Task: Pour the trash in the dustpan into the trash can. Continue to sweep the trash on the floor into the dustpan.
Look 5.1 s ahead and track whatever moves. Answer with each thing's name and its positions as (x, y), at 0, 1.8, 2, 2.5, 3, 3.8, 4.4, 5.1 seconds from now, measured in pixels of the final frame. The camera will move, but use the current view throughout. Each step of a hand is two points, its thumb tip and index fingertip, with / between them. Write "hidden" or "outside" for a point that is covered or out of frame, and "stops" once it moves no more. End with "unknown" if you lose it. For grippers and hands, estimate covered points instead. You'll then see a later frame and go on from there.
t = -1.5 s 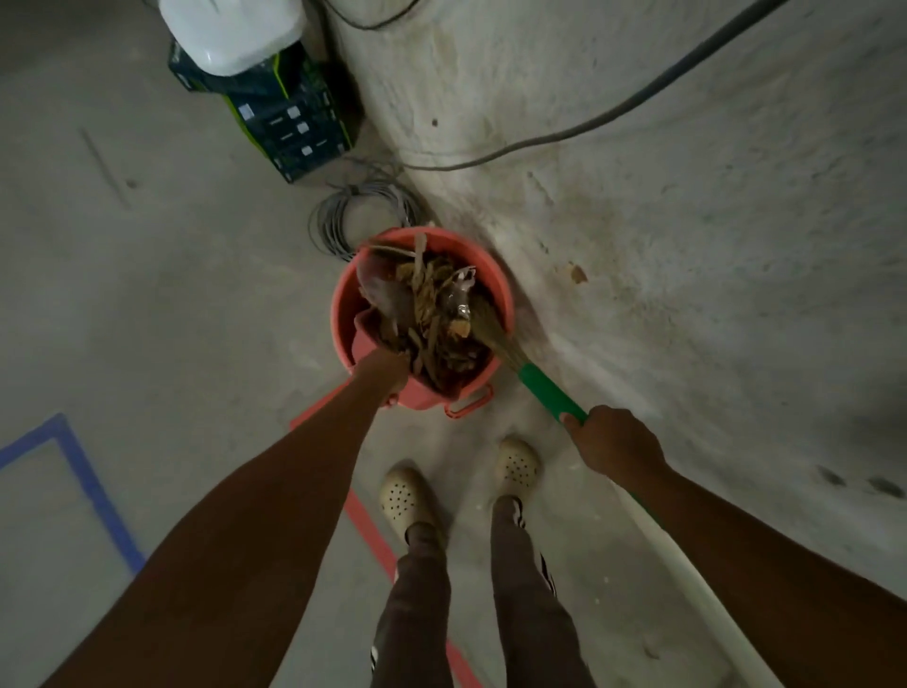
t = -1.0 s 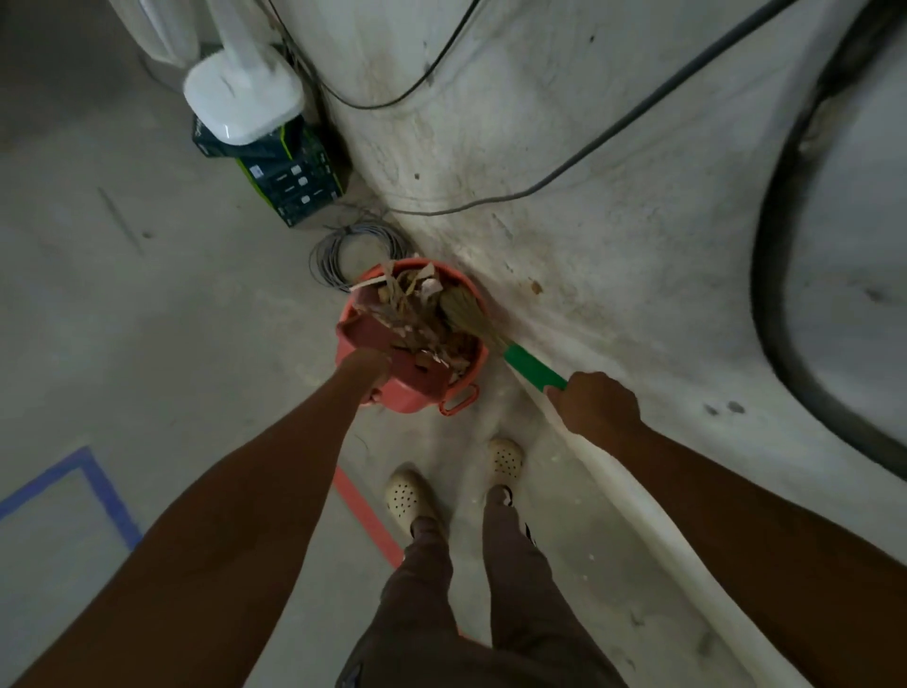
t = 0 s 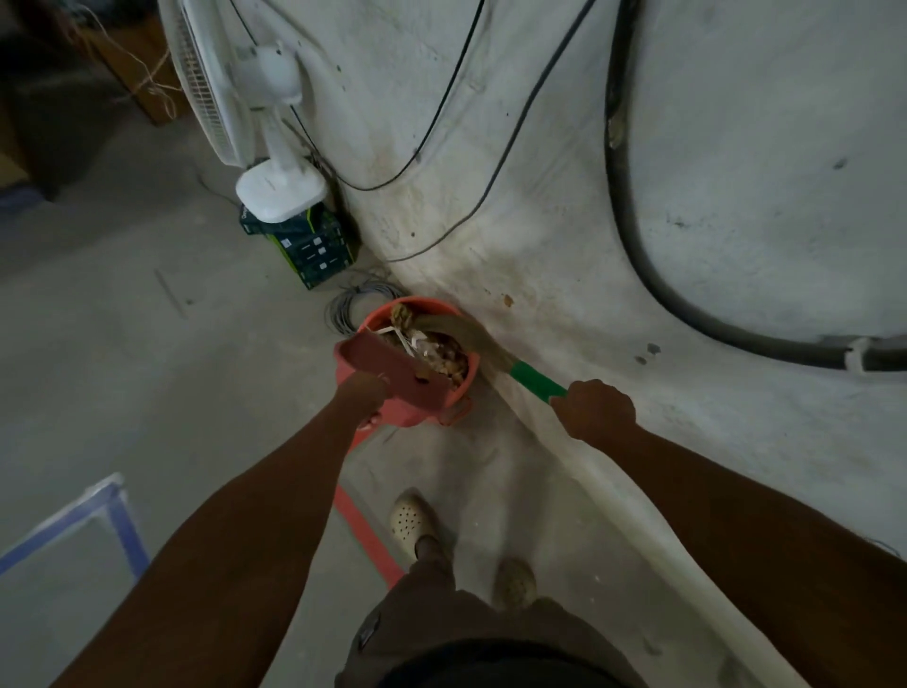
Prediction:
pink plastic dustpan: (393, 379) (409, 343) (403, 349) (304, 477) outside outside outside outside
grass broom with green handle: (536, 382) (518, 371) (510, 359) (433, 440) outside outside outside outside
left hand: (387, 387)/(386, 400) (408, 354)/(405, 362) (400, 360)/(404, 373) (320, 520)/(340, 564) outside outside outside outside
right hand: (556, 393)/(578, 412) (535, 382)/(558, 400) (527, 371)/(550, 392) (463, 466)/(491, 493) outside outside outside outside

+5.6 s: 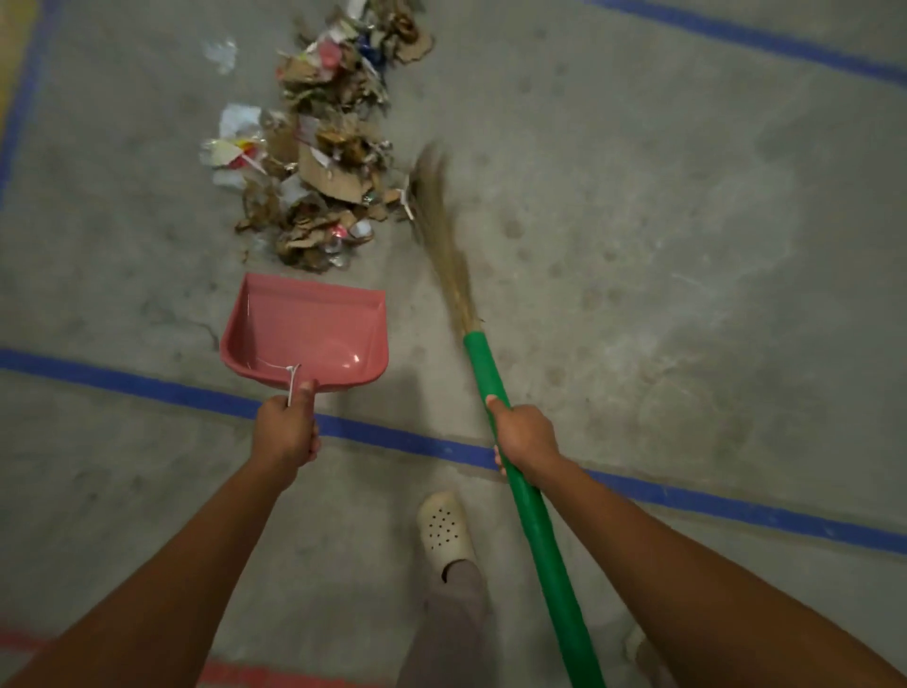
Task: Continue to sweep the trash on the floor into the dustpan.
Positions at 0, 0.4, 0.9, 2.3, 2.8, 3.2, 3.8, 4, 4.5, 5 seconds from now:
pink plastic dustpan: (306, 332) (280, 335) (290, 365) (258, 325) (232, 234) (191, 206) (257, 227) (289, 203) (258, 200) (263, 182)
grass broom with green handle: (485, 366) (509, 384) (447, 273) (457, 234) (434, 198) (377, 165) (405, 200) (401, 218) (412, 177) (348, 204)
pile of cardboard scraps and wrappers: (319, 153) (319, 153) (319, 153) (306, 126) (304, 135) (298, 142) (309, 160) (291, 160) (287, 167) (258, 174)
left hand: (308, 372)/(308, 413) (286, 373)/(294, 413) (305, 400)/(324, 436) (262, 365)/(279, 407) (227, 269)/(231, 305) (173, 229)/(174, 275) (237, 241)/(222, 271) (275, 211)/(263, 238) (243, 216)/(231, 241) (253, 199)/(252, 230)
right hand: (490, 395)/(493, 436) (495, 404)/(490, 440) (454, 302)/(465, 339) (485, 262)/(508, 288) (466, 227)/(493, 253) (397, 205)/(416, 233) (413, 218)/(431, 244) (412, 235)/(432, 253) (422, 199)/(438, 228) (359, 217)/(385, 243)

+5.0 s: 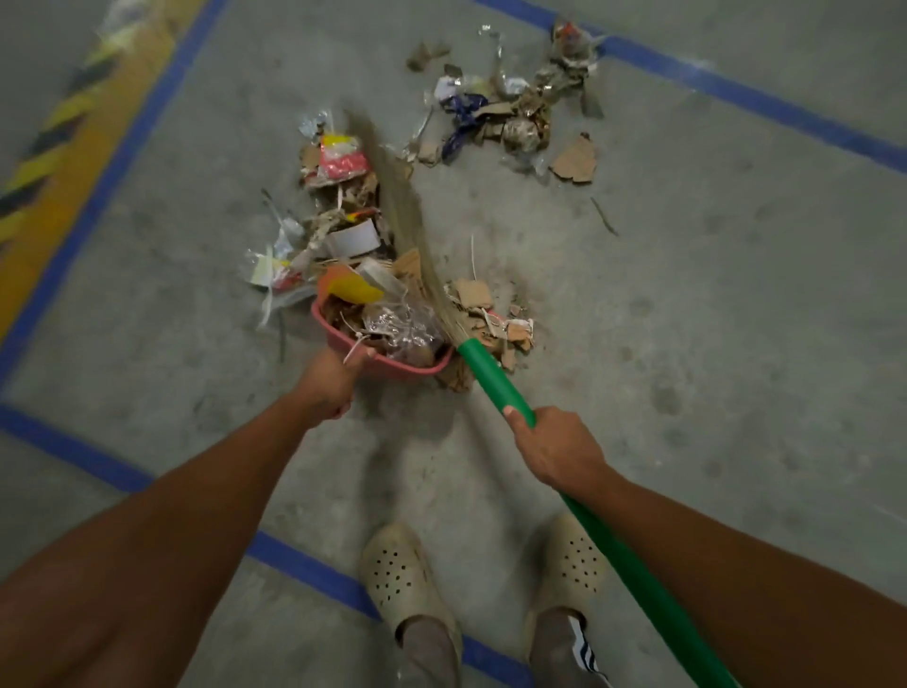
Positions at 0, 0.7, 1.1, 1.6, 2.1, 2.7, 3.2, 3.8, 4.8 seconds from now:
pink plastic dustpan: (385, 323) (522, 311) hidden hidden hidden hidden hidden hidden hidden
grass broom with green handle: (490, 376) (793, 503) hidden hidden hidden hidden hidden hidden hidden
pile of cardboard scraps and wrappers: (361, 255) (447, 193) hidden hidden hidden hidden hidden hidden hidden
left hand: (368, 347)/(357, 383) (540, 428)/(456, 548) unknown
right hand: (506, 405)/(529, 437) (894, 655)/outside unknown

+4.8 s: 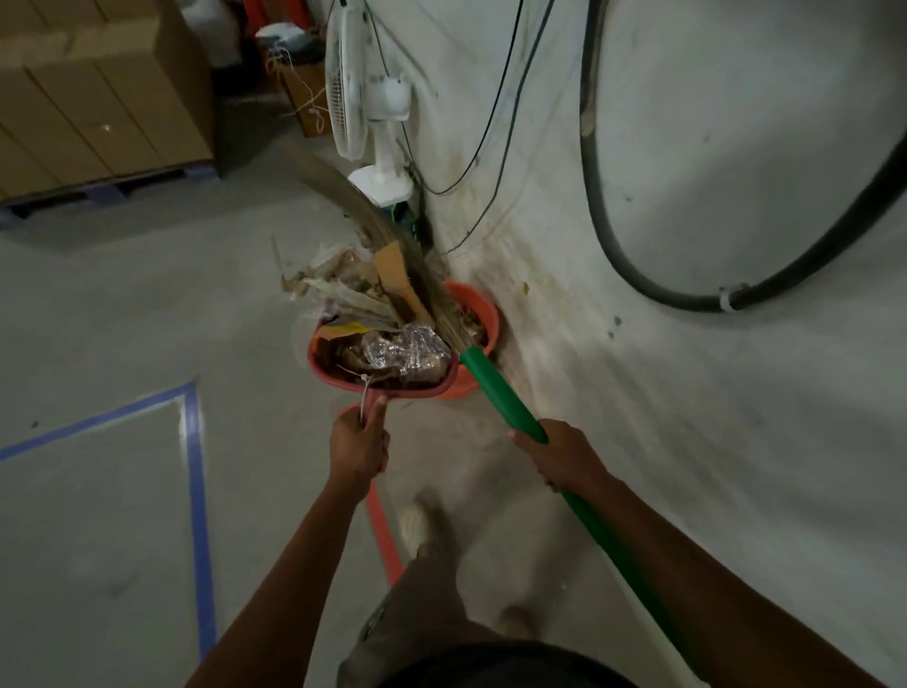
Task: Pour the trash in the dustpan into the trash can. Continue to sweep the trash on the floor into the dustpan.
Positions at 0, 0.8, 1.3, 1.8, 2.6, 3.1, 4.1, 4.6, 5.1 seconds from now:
pink plastic dustpan: (383, 348) (418, 302) (431, 321) (408, 293) (412, 285) (434, 312) (405, 285) (354, 295) (145, 531)
grass broom with green handle: (496, 387) (488, 313) (487, 316) (489, 284) (482, 315) (485, 341) (487, 310) (469, 308) (350, 406)
pile of cardboard scraps and wrappers: (371, 312) (427, 316) (438, 329) (439, 317) (451, 329) stops
left hand: (383, 397)/(382, 427) (409, 322)/(399, 338) (429, 322)/(431, 329) (415, 295)/(410, 300) (407, 289)/(401, 300) (435, 328)/(431, 330) (397, 298)/(392, 314) (363, 341)/(365, 355) (218, 587)/(237, 593)
right hand: (507, 431)/(524, 446) (498, 329)/(512, 344) (497, 324)/(506, 338) (498, 292)/(509, 308) (489, 325)/(496, 345) (489, 356)/(492, 371) (492, 320)/(499, 348) (481, 332)/(498, 357) (383, 433)/(418, 446)

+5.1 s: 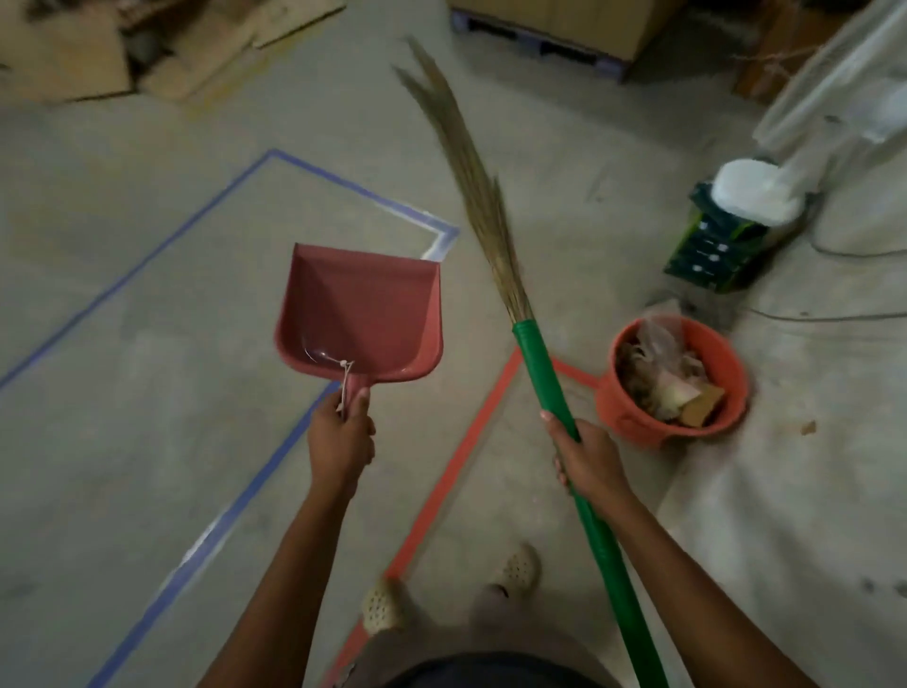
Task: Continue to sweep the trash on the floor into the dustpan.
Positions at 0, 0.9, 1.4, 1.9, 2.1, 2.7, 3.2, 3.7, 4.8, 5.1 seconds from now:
pink plastic dustpan: (361, 315) outside outside outside outside outside outside outside outside outside
grass broom with green handle: (541, 369) outside outside outside outside outside outside outside outside outside
left hand: (362, 390)/(367, 404) outside outside outside outside outside outside outside outside outside
right hand: (543, 415)/(557, 453) outside outside outside outside outside outside outside outside outside

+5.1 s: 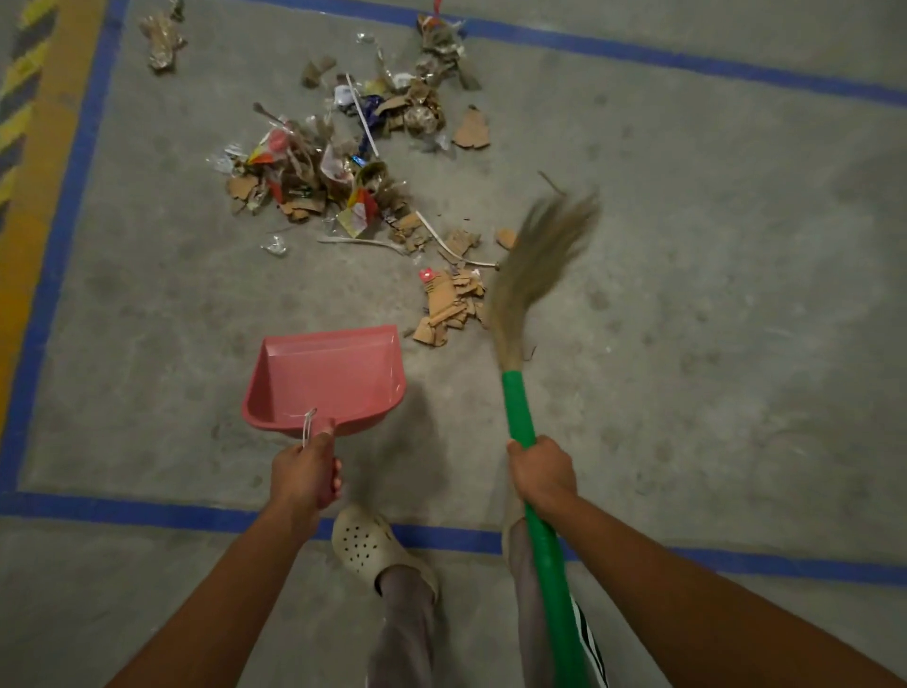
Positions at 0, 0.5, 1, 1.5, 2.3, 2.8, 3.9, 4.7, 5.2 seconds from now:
pink plastic dustpan: (326, 379) (301, 380) (315, 407) (291, 405) (227, 416) (199, 426) (444, 241) (389, 108) (342, 49)
grass broom with green handle: (517, 406) (534, 424) (472, 408) (518, 437) (443, 428) (351, 434) (649, 336) (634, 139) (554, 44)
left hand: (330, 422)/(337, 447) (308, 423)/(312, 446) (321, 442)/(323, 465) (298, 448)/(303, 466) (238, 468)/(242, 486) (210, 475)/(216, 493) (442, 286)/(442, 322) (402, 152)/(412, 205) (348, 87)/(361, 119)
right hand: (512, 440)/(525, 455) (524, 473)/(535, 489) (456, 436)/(464, 458) (490, 468)/(494, 494) (428, 470)/(436, 493) (344, 475)/(368, 483) (632, 370)/(635, 395) (639, 180)/(652, 205) (562, 68)/(584, 86)

